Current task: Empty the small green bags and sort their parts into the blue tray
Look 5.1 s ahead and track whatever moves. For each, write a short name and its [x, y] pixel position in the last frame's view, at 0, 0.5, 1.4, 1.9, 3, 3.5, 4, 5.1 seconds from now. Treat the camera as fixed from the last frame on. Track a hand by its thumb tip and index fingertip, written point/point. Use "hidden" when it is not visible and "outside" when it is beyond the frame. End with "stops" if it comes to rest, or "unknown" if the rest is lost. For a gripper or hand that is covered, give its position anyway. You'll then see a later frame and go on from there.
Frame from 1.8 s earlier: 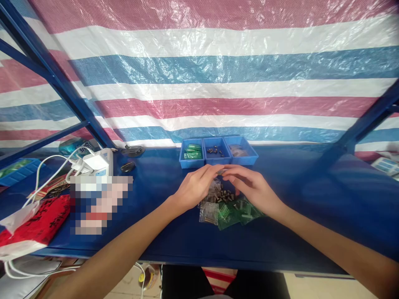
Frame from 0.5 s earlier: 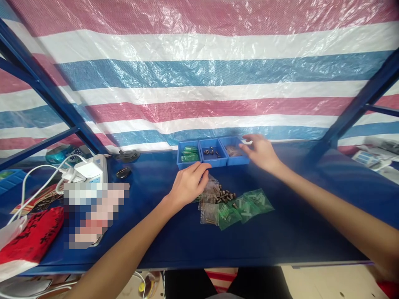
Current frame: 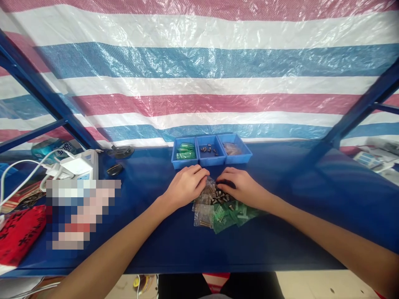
left hand: [206, 177]/[209, 176] [209, 180]/[213, 179] [216, 183]/[217, 181] [216, 183]/[215, 180] [213, 182]/[223, 179] [217, 180]/[223, 178] [216, 182]/[226, 179] [221, 180]/[217, 190]
right hand: [218, 185]/[215, 185] [223, 178]/[218, 182] [219, 182]/[214, 182] [219, 182]/[215, 185] [220, 182]/[219, 184] [219, 182]/[215, 181] [218, 186]/[219, 194] [220, 185]/[218, 187]

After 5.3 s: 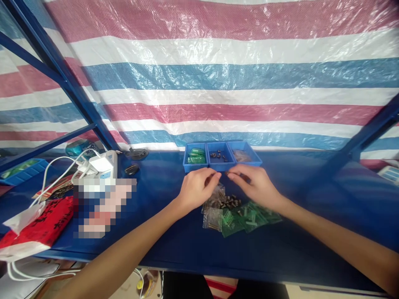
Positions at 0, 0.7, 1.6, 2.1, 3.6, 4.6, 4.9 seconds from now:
small clear plastic bag: [218, 190] [218, 190] [217, 184] [216, 182] [221, 185] [227, 180] [226, 180]
left hand: [219, 175]/[218, 179] [213, 181]/[211, 182] [213, 181]/[216, 177] [213, 181]/[215, 175] [221, 185]/[222, 183] [221, 185]/[226, 183] [219, 179]/[222, 178]
right hand: [229, 173]/[229, 178] [231, 189]/[223, 190] [225, 199]/[215, 193] [225, 199]/[215, 193] [236, 181]/[230, 184] [232, 181]/[227, 181] [231, 188]/[225, 182]

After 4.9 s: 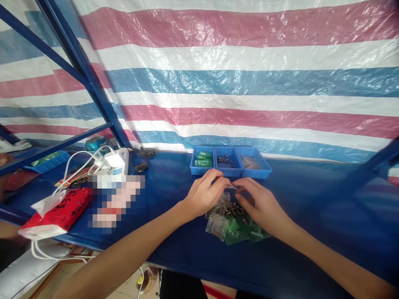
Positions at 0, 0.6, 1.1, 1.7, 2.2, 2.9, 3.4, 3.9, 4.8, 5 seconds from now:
small clear plastic bag: [233, 185] [235, 182] [239, 181] [263, 151] hidden hidden hidden hidden hidden hidden
left hand: [225, 184]/[228, 183] [233, 195]/[235, 192] [228, 189]/[236, 187] [223, 183]/[228, 175] [233, 210]/[233, 192] [224, 186]/[225, 179] [227, 193]/[222, 187] [232, 198]/[226, 195] [232, 195]/[229, 194] [232, 195]/[230, 193]
right hand: [237, 193]/[231, 187] [238, 190]/[234, 195] [239, 194]/[236, 191] [265, 162]/[264, 150] [245, 185]/[237, 175] [235, 201]/[233, 203] [238, 196]/[235, 200] [239, 196]/[232, 196] [236, 193]/[230, 187] [235, 194]/[229, 190]

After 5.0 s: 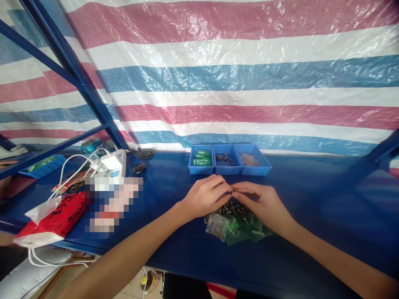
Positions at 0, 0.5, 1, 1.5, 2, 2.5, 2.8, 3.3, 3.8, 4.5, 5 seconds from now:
small black metal-tipped part: [233, 189] [231, 192] [231, 193] [233, 192] [234, 190] [234, 189] [239, 192] [233, 186] [230, 161] hidden hidden
clear bag of brass parts: [217, 227] [217, 227] [217, 227] [217, 227] [217, 227] [217, 227] [217, 227] [217, 227] [217, 227] [224, 232] [222, 221]
small green bag: [236, 231] [236, 231] [236, 231] [236, 231] [236, 231] [236, 231] [236, 231] [236, 231] [236, 231] [241, 224] [242, 225]
small green bag: [256, 231] [256, 231] [256, 231] [256, 231] [256, 231] [256, 231] [256, 231] [256, 231] [256, 231] [253, 210] hidden
small green bag: [275, 224] [275, 224] [275, 224] [275, 224] [275, 224] [275, 224] [275, 224] [275, 224] [275, 224] [263, 206] hidden
left hand: [232, 195]/[229, 193] [230, 194]/[230, 192] [231, 194]/[232, 192] [232, 194]/[234, 190] [231, 193]/[237, 187] [232, 192]/[237, 188] [239, 191]/[236, 195] [234, 188]/[233, 199] [217, 180]/[221, 178] [245, 224]/[239, 190] [228, 193]/[229, 191]
right hand: [234, 194]/[228, 190] [233, 194]/[230, 192] [233, 193]/[232, 196] [234, 190]/[231, 197] [236, 191]/[229, 195] [237, 192]/[232, 193] [239, 193]/[238, 195] [239, 190]/[233, 187] [237, 166]/[228, 162] [254, 212]/[247, 200] [242, 196]/[232, 189]

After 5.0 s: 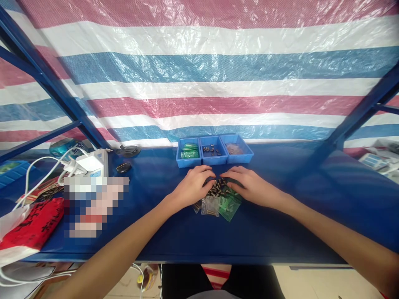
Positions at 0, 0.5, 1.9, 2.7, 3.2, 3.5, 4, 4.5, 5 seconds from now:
left hand: [216, 181]/[217, 179] [217, 183]/[216, 182] [219, 176]/[222, 179] [221, 180]/[222, 178] [223, 184]/[223, 184] [227, 184]/[220, 183] [224, 186]/[219, 185] [219, 182]/[227, 177] [222, 181]/[227, 178]
right hand: [228, 182]/[219, 177] [224, 183]/[218, 182] [224, 180]/[222, 181] [223, 178]/[219, 179] [222, 178]/[220, 183] [222, 179]/[220, 184] [221, 181]/[222, 188] [224, 176]/[222, 181] [223, 177]/[221, 181]

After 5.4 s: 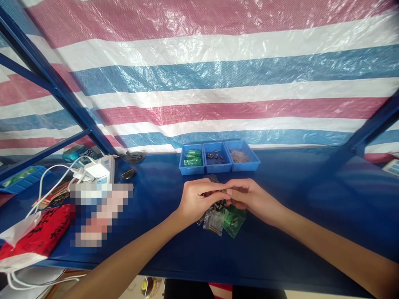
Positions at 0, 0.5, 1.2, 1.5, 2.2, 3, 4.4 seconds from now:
small black metal-tipped part: [225, 192] [220, 152] hidden hidden hidden hidden hidden
small clear plastic bag: [212, 179] [212, 179] [214, 180] [214, 183] [222, 184] [222, 188] [211, 185]
left hand: [230, 194]/[230, 187] [202, 168]/[204, 159] [210, 185]/[212, 178] [210, 181]/[213, 181] [223, 195]/[224, 187] [217, 186]/[220, 187] [212, 188]/[211, 181]
right hand: [225, 189]/[223, 199] [222, 154]/[220, 150] [229, 191]/[221, 187] [229, 190]/[221, 176] [226, 187]/[227, 192] [225, 188]/[224, 190] [230, 189]/[225, 191]

